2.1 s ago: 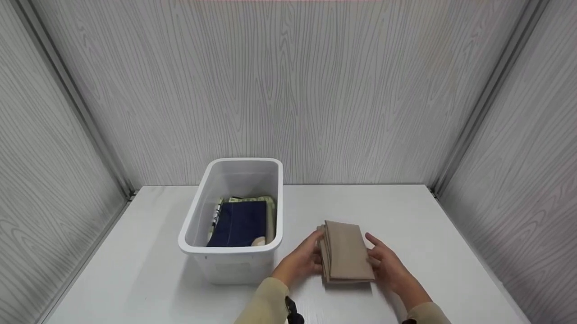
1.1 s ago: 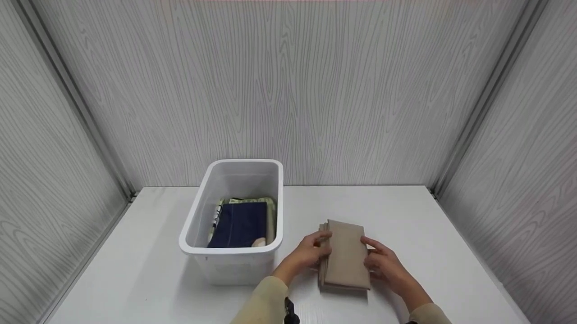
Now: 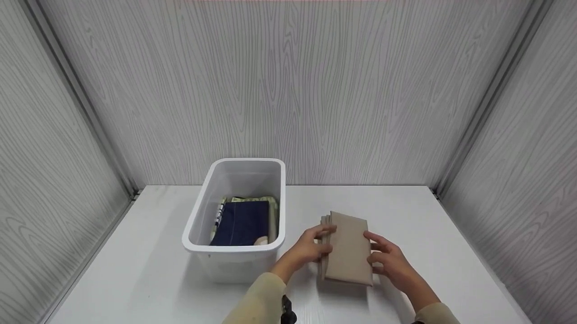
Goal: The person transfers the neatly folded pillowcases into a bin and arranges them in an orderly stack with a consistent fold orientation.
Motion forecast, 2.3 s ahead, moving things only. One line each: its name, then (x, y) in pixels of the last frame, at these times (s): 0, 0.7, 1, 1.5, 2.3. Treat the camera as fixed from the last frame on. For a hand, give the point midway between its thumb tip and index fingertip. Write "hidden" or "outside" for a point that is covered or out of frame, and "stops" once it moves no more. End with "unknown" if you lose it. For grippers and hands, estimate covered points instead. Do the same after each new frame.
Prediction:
folded beige pillowcase: (347, 248) (347, 244) (347, 241) (348, 236) hidden
right hand: (362, 240) (362, 236) (362, 233) (363, 228) unknown

